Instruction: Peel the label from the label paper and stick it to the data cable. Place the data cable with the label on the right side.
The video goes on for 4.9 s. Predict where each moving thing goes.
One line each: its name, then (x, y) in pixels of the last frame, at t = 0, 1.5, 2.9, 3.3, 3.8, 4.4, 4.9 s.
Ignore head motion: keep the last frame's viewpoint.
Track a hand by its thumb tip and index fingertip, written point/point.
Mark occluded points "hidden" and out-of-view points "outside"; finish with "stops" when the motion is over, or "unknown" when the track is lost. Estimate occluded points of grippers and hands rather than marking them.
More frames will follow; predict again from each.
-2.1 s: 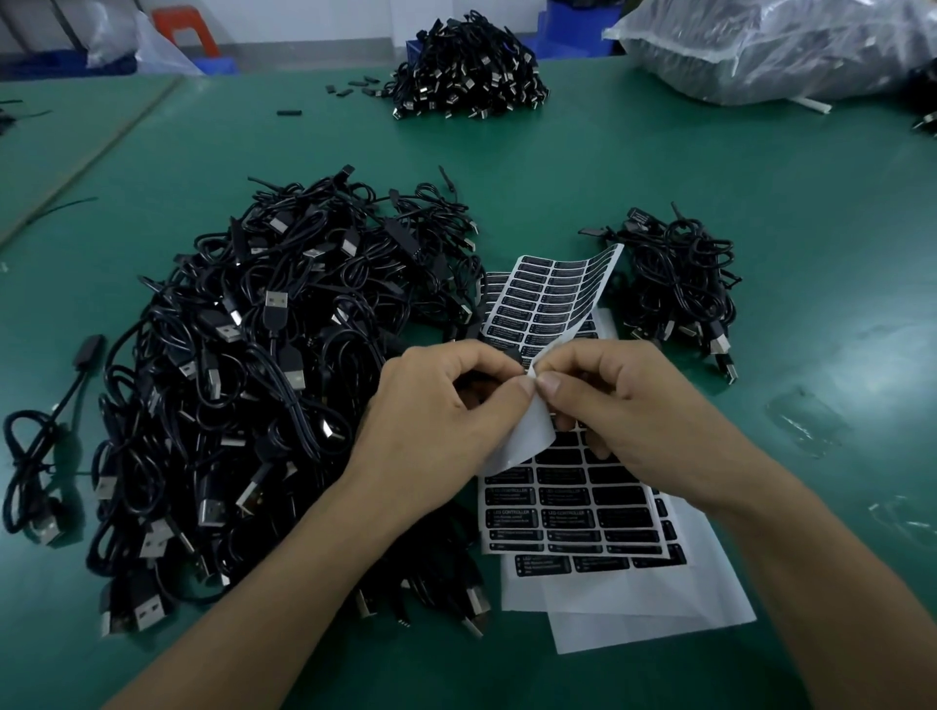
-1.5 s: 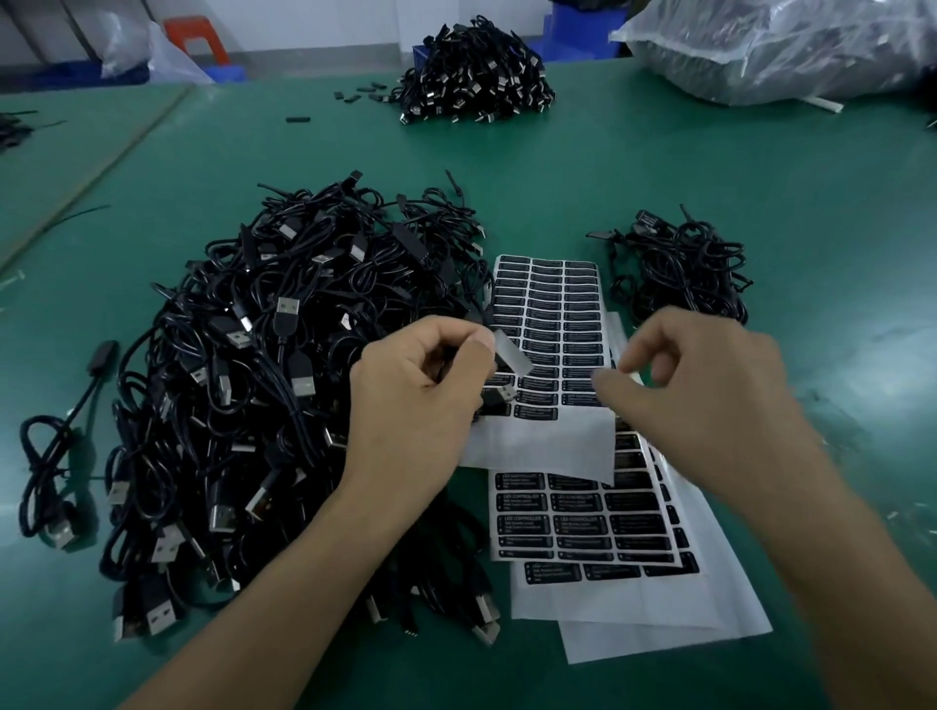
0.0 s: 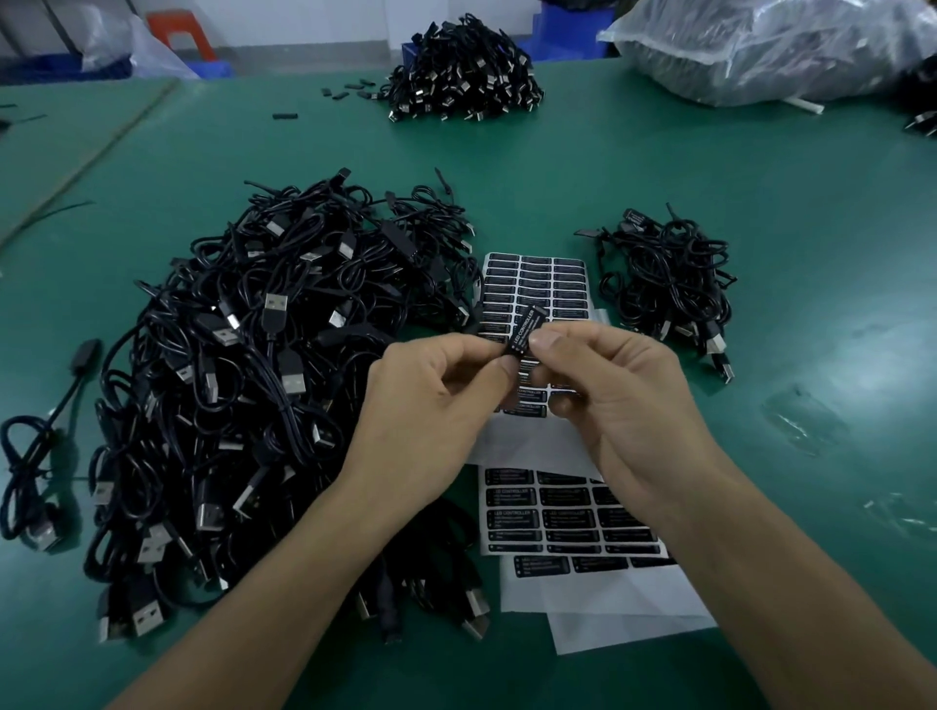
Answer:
coiled black USB cable: (507, 360) (504, 407) (508, 413) (510, 408) (509, 402) (512, 403) (474, 360)
small black label: (526, 331) (526, 337) (528, 339) (524, 338) (523, 335) (532, 345) (442, 245)
left hand: (510, 359)/(529, 363) (517, 371)/(524, 361) (528, 379)/(534, 379) (514, 367)/(526, 381) (512, 365)/(521, 372) (537, 362)/(532, 383) (459, 252)/(459, 267)
right hand: (526, 340)/(522, 343) (527, 339)/(526, 347) (527, 342)/(531, 348) (519, 347)/(527, 354) (522, 350)/(558, 309) (595, 284)/(537, 337) (453, 398)/(448, 387)

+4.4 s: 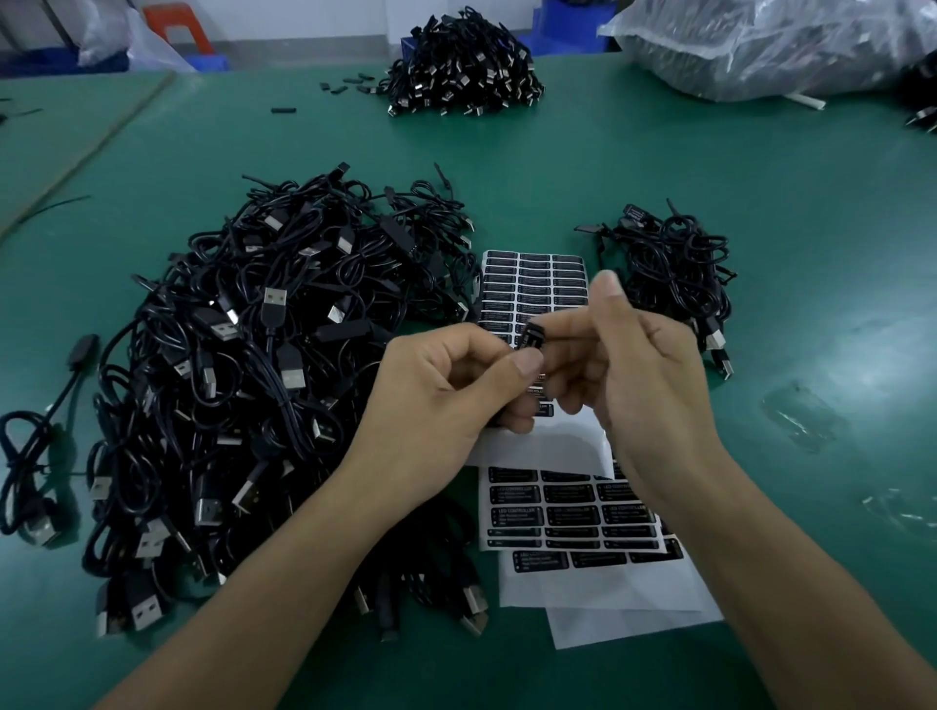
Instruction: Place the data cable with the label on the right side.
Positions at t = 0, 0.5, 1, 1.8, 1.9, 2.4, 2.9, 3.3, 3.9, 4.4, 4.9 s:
coiled black USB cable: (509, 398) (471, 354) (683, 162) hidden hidden hidden hidden hidden hidden hidden hidden
coiled black USB cable: hidden hidden (431, 423) (422, 411) (422, 391) (470, 307) (559, 240) (567, 219) (609, 219) (725, 217) (548, 281)
small black label: (530, 340) (440, 239) hidden hidden hidden hidden hidden hidden hidden hidden hidden
left hand: (535, 357)/(529, 378) (456, 245)/(456, 261) (355, 232)/(376, 246) (361, 240)/(387, 262) (393, 247)/(407, 269) (415, 368)/(421, 301) (419, 360)/(386, 367) (402, 349)/(395, 289) (394, 315)/(389, 331) (376, 340)/(403, 343) (466, 334)/(422, 296)
right hand: (593, 278)/(534, 332) (451, 393)/(446, 382) (697, 155)/(680, 199) (430, 409)/(436, 394) (434, 395)/(435, 385) (509, 290)/(504, 310) (595, 246)/(586, 260) (615, 224)/(610, 237) (651, 233)/(642, 249) (726, 222)/(708, 240) (599, 284)/(577, 300)

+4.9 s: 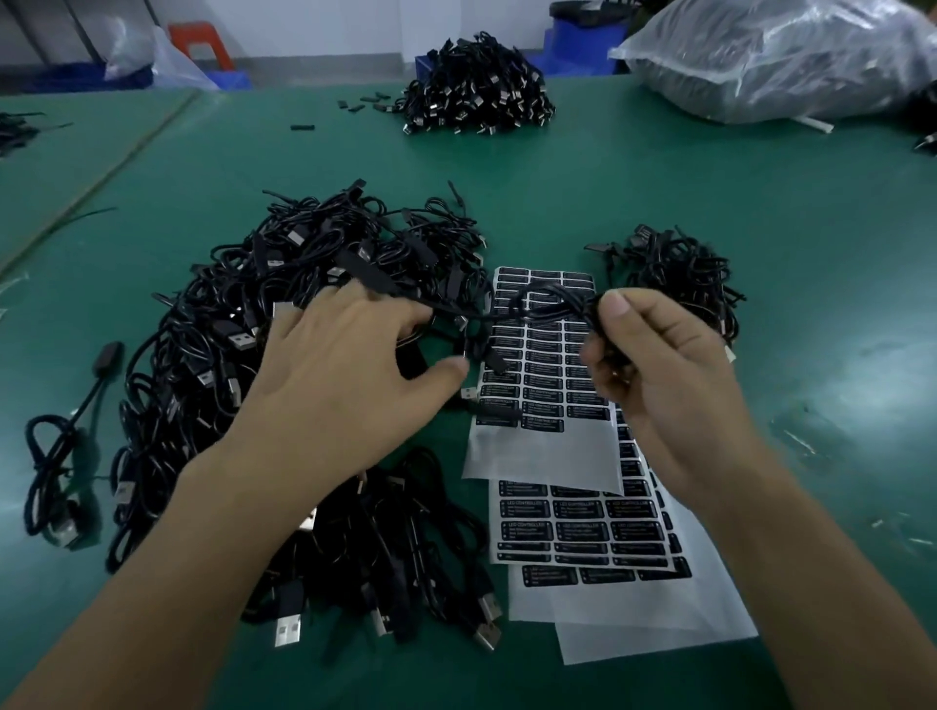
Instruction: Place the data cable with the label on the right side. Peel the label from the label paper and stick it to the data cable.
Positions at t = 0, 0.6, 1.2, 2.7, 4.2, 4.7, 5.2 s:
sheet of black labels: (545, 373) (545, 373) (552, 365) (558, 363) (550, 394) stops
coiled black USB cable: (564, 305) (424, 199) (593, 401) (507, 356) (453, 337) (485, 329) (525, 354)
small black label: hidden hidden hidden (533, 416) (513, 411) (543, 353) (555, 333)
left hand: (481, 351)/(437, 312) (399, 205)/(470, 218) (546, 409)/(528, 434) (539, 424)/(482, 414) (495, 386)/(444, 388) (463, 328)/(491, 396) (533, 367)/(545, 369)
right hand: (611, 306)/(589, 320) (595, 320)/(582, 333) (560, 421)/(600, 351) (541, 417)/(546, 379) (514, 396)/(522, 394) (539, 356)/(543, 364) (568, 339)/(551, 333)

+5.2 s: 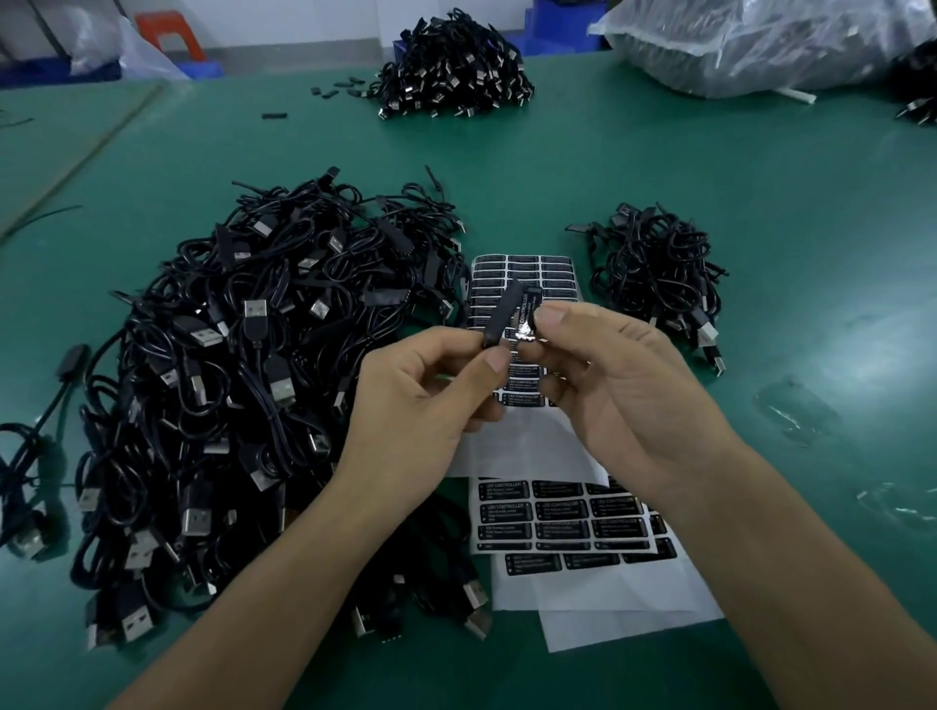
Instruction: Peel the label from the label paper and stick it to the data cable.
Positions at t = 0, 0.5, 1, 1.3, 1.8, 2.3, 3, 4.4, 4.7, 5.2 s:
coiled black USB cable: (490, 337) (501, 350) (502, 413) (503, 411) (488, 408) (490, 409) (501, 420) (490, 432) stops
small black label: (529, 315) (517, 321) (503, 328) (501, 326) (490, 319) (497, 321) (508, 331) (508, 340) stops
left hand: (508, 351)/(521, 353) (521, 366)/(522, 352) (502, 365)/(505, 365) (505, 364)/(495, 334) (488, 343)/(495, 354) (493, 347)/(499, 359) (514, 368)/(490, 352) (517, 382)/(499, 370) (521, 385)/(501, 370) (527, 388)/(504, 374)
right hand: (541, 321)/(525, 315) (534, 329)/(515, 332) (518, 337)/(500, 332) (514, 336)/(499, 328) (498, 338)/(497, 309) (501, 334)/(498, 334) (511, 341)/(503, 353) (514, 344)/(512, 363) stops

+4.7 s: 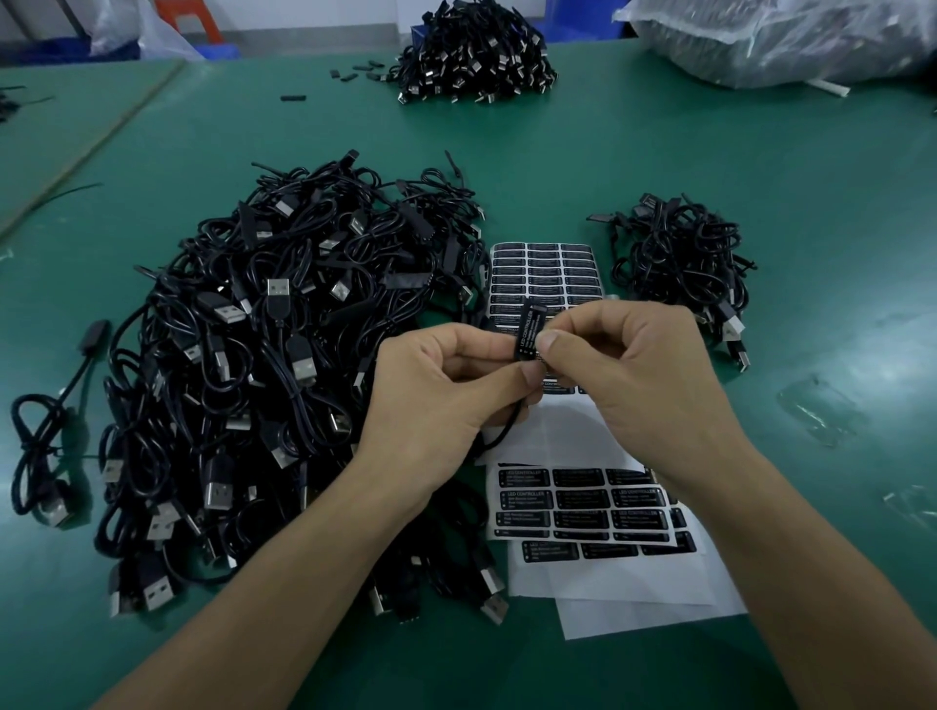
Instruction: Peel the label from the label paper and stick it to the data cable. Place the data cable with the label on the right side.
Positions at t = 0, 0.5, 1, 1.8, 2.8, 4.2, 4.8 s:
coiled black USB cable: (509, 420) (511, 421) (512, 421) (516, 422) (496, 386) (674, 215) (689, 228)
small black label: (530, 329) (531, 332) (532, 334) (544, 327) (519, 302) hidden hidden
left hand: (543, 372)/(522, 357) (550, 375)/(526, 361) (553, 380)/(528, 362) (556, 379)/(536, 362) (526, 318)/(544, 317) (311, 230)/(321, 222) (324, 234)/(344, 234)
right hand: (537, 334)/(532, 350) (539, 335)/(533, 354) (536, 335)/(535, 354) (531, 349)/(549, 361) (511, 327)/(507, 296) (663, 207)/(698, 163) (417, 226)/(400, 253)

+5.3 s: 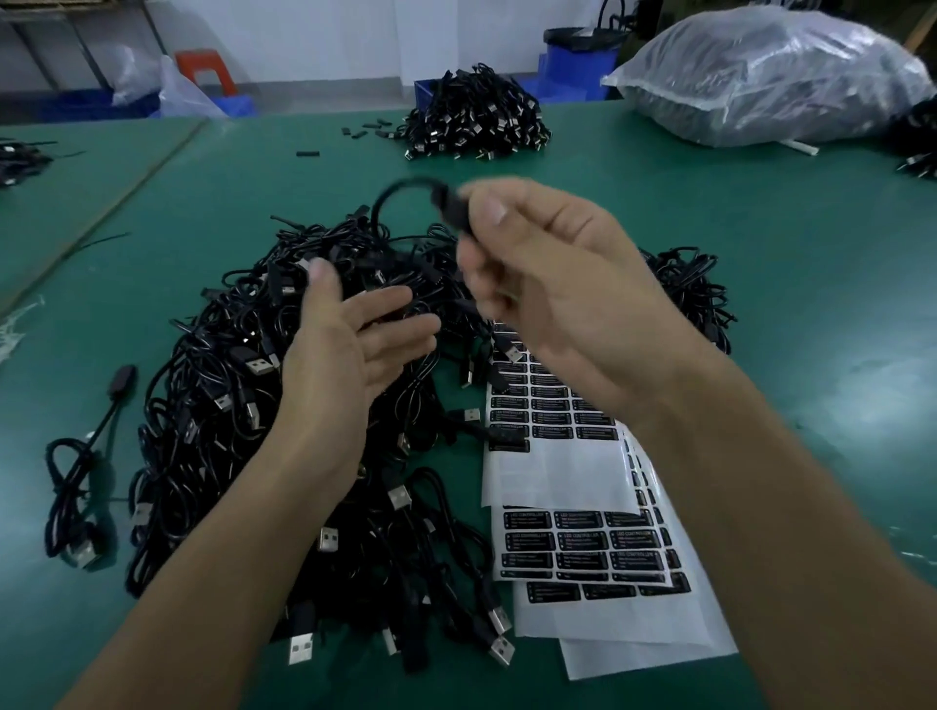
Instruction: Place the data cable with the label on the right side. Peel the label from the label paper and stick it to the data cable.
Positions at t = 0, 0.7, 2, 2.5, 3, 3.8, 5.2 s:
sheet of black labels: (553, 403) (553, 403) (562, 391) (558, 393) (555, 399) (556, 400) (550, 375)
coiled black USB cable: (381, 249) (435, 338) (504, 395) (501, 393) (495, 394) (495, 401) (448, 375)
left hand: (317, 268)/(413, 293) (494, 344)/(501, 410) (533, 421)/(494, 434) (538, 462)/(495, 432) (542, 453)/(506, 433) (536, 451)/(514, 438) (503, 400)/(444, 412)
right hand: (472, 214)/(456, 220) (597, 350)/(606, 324) (574, 409)/(587, 423) (572, 438)/(566, 397) (548, 449)/(538, 423) (542, 439)/(556, 417) (502, 424)/(516, 430)

